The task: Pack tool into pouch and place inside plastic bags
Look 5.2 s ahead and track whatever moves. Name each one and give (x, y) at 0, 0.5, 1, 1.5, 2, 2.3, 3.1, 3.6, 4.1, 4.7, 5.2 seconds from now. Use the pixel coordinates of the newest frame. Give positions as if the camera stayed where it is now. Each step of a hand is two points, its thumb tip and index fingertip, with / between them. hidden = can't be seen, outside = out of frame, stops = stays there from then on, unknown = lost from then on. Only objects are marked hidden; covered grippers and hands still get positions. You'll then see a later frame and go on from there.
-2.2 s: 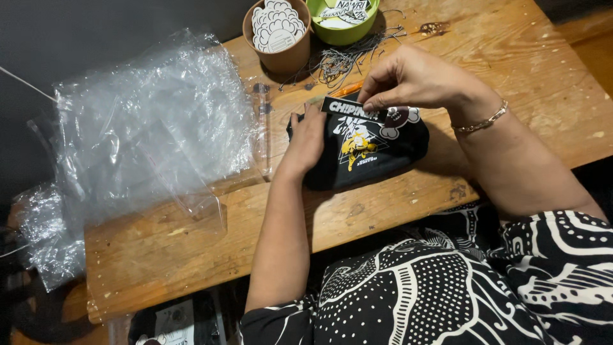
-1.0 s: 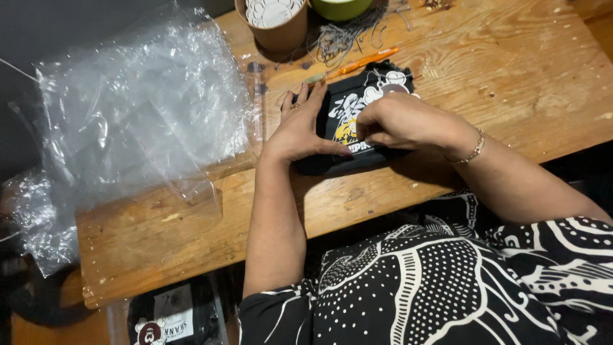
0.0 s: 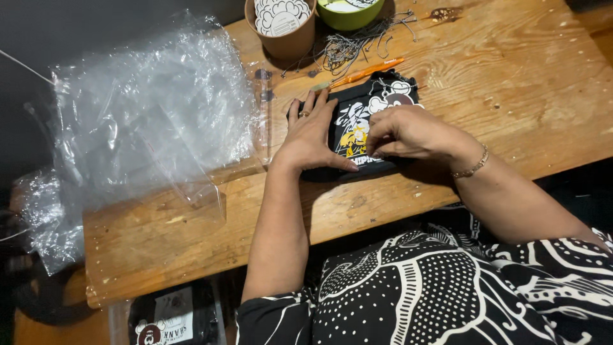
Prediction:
black printed pouch with hang tag: (358, 129) (357, 128) (366, 128) (370, 137) (378, 141) (379, 152) (381, 147) stops
clear plastic bag: (165, 115) (165, 115) (165, 115) (165, 115) (165, 115) (165, 115) (172, 119) (167, 118) (173, 111) (197, 120) (200, 117)
left hand: (360, 170)/(336, 102) (360, 164)/(336, 103) (359, 162)/(335, 99) (332, 101)/(322, 94) (303, 93)/(296, 93) (354, 110)/(341, 92) (381, 110)/(352, 83) (376, 110)/(353, 80) (362, 115)/(347, 81) (354, 110)/(348, 95) (350, 130)/(344, 126)
right hand: (375, 157)/(373, 151) (370, 152)/(369, 146) (373, 103)/(373, 88) (375, 103)/(374, 88) (407, 109)/(417, 92) (313, 103)/(319, 90) (227, 131)/(222, 121) (251, 114)/(235, 105) (239, 37)/(245, 58) (272, 107)/(316, 102) (290, 101)/(301, 93)

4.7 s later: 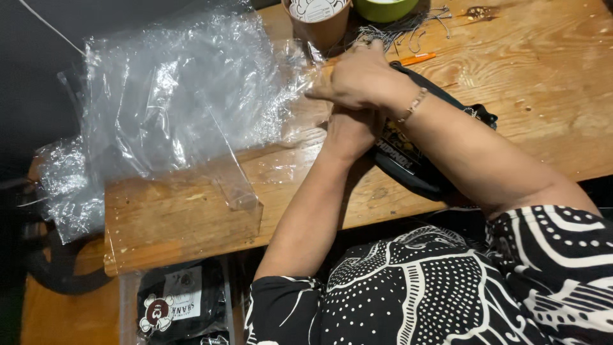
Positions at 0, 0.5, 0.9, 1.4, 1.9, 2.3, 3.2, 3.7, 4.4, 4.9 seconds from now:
black printed pouch with hang tag: (426, 139) (426, 139) (426, 139) (426, 139) (426, 139) (426, 139) (426, 139) (426, 139) (433, 134) (442, 135)
clear plastic bag: (225, 101) (226, 99) (225, 100) (220, 101) (271, 96) (264, 100) (276, 100) (270, 103) (266, 106) (264, 106)
left hand: (384, 102)/(380, 86) (376, 123)/(370, 118) (375, 123)/(368, 119) (376, 119)/(368, 116) (409, 112)/(395, 118) (364, 78)/(354, 76) (402, 90)/(364, 82) (350, 76)/(347, 79) (358, 88)/(349, 86) (361, 83)/(352, 83)
right hand: (305, 91)/(346, 91) (319, 89)/(330, 82) (310, 91)/(318, 83) (285, 78)/(290, 78) (370, 30)/(373, 37) (370, 57)/(375, 57) (368, 138)/(361, 117) (432, 84)/(440, 75) (427, 142)/(453, 107) (439, 137)/(434, 103)

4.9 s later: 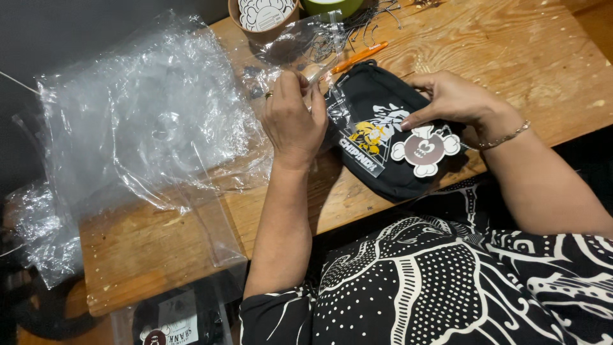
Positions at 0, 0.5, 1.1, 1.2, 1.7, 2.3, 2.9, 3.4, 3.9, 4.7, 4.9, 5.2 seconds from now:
black printed pouch with hang tag: (393, 130) (424, 102) (396, 98) (380, 103) (397, 111) (379, 92) (376, 76) (357, 87) (357, 85) (354, 93) stops
black CHIPINDA sticker: (361, 157) (361, 157) (361, 157) (361, 157) (361, 157) (361, 157) (361, 157) (361, 157) (363, 121) (365, 61) (335, 92) (328, 96)
left hand: (315, 87)/(304, 89) (336, 95)/(308, 91) (321, 114)/(310, 90) (319, 113)/(310, 90) (311, 110)/(299, 97) (321, 110)/(315, 96) (320, 98)/(316, 78) (321, 99)/(316, 79) (328, 98)/(319, 88) (328, 109)/(313, 96) (326, 105)/(310, 85) (328, 104)/(314, 94)
right hand: (401, 129)/(392, 96) (450, 96)/(434, 62) (426, 89)/(408, 53) (408, 93)/(390, 61) (424, 102)/(400, 70) (396, 83)/(378, 59) (398, 71)/(383, 44) (371, 86)/(387, 53) (347, 132)/(358, 122) (369, 61)/(364, 47) (337, 90)/(334, 82) (330, 101)/(334, 89)

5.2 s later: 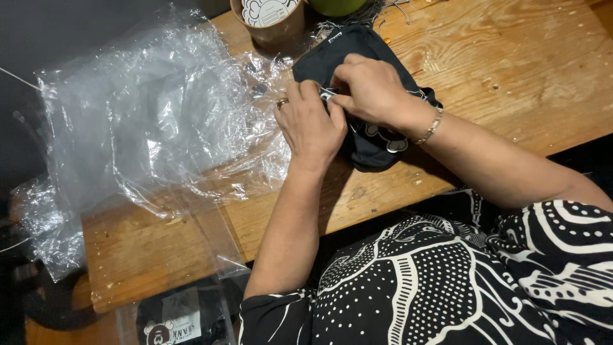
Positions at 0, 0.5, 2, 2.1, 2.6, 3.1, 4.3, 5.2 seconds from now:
black printed pouch with hang tag: (358, 96) (360, 96) (348, 96) (353, 92) (360, 103) (373, 92) (364, 117) (371, 126)
black CHIPINDA sticker: (331, 98) (350, 111) (340, 105) (351, 98) (358, 112) (371, 91) hidden hidden
clear plastic bag: (224, 129) (227, 129) (224, 129) (224, 129) (228, 128) (236, 127) (251, 119) (250, 123)
left hand: (332, 104)/(317, 93) (337, 105)/(319, 95) (328, 95)/(308, 82) (325, 95)/(293, 69) (301, 83)/(303, 76) (328, 110)/(306, 80) (350, 107)/(352, 69) (339, 95)/(334, 50)
right hand: (334, 100)/(338, 88) (357, 101)/(393, 57) (341, 106)/(355, 87) (345, 103)/(355, 76) (355, 114)/(355, 78) (370, 101)/(376, 68) (366, 118)/(360, 91) (366, 135)/(344, 83)

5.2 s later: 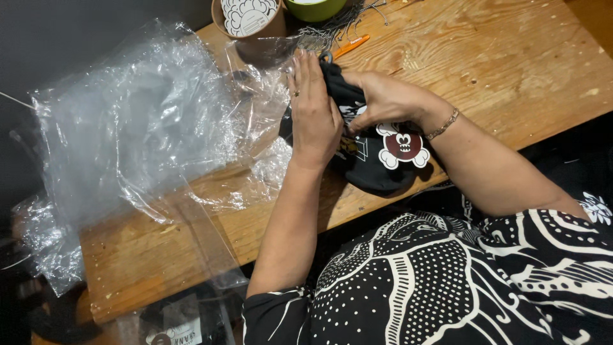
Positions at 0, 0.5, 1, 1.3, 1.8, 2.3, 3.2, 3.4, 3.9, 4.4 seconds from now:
black printed pouch with hang tag: (354, 127) (356, 122) (341, 93) (339, 95) (337, 76) (333, 84) (329, 83) (330, 84) (325, 87) (324, 87)
black CHIPINDA sticker: hidden hidden (328, 86) (324, 86) (329, 67) (321, 74) (317, 77) (328, 85) (316, 91) (312, 94)
left hand: (321, 98)/(311, 55) (339, 101)/(344, 64) (325, 104)/(323, 88) (318, 112)/(321, 84) (314, 114)/(316, 99) (323, 132)/(309, 121) (336, 135)/(333, 135) (335, 134)/(335, 132) (348, 139)/(340, 120) (345, 136)/(337, 121)
right hand: (349, 135)/(325, 86) (351, 123)/(327, 65) (338, 101)/(343, 63) (332, 100)/(337, 62) (331, 82)/(352, 51) (324, 89)/(348, 61) (321, 89)/(354, 38) (330, 91)/(339, 59) (326, 103)/(356, 42) (328, 92)/(349, 43)

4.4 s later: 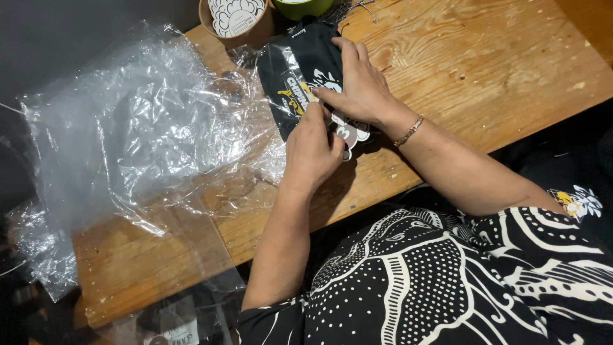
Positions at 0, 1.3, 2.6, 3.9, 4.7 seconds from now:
black printed pouch with hang tag: (311, 86) (305, 92) (302, 96) (369, 48) (343, 55)
black CHIPINDA sticker: (298, 94) (280, 101) (344, 30) stops
clear plastic bag: (218, 132) (217, 143) (229, 154) (294, 81) (270, 69)
left hand: (333, 135)/(325, 120) (328, 119)/(305, 90) (337, 119)/(328, 97) (330, 122)/(310, 98) (310, 92)/(308, 84)
right hand: (315, 92)/(335, 42) (298, 90)/(331, 23) (292, 75)/(308, 38) outside (358, 7)/outside

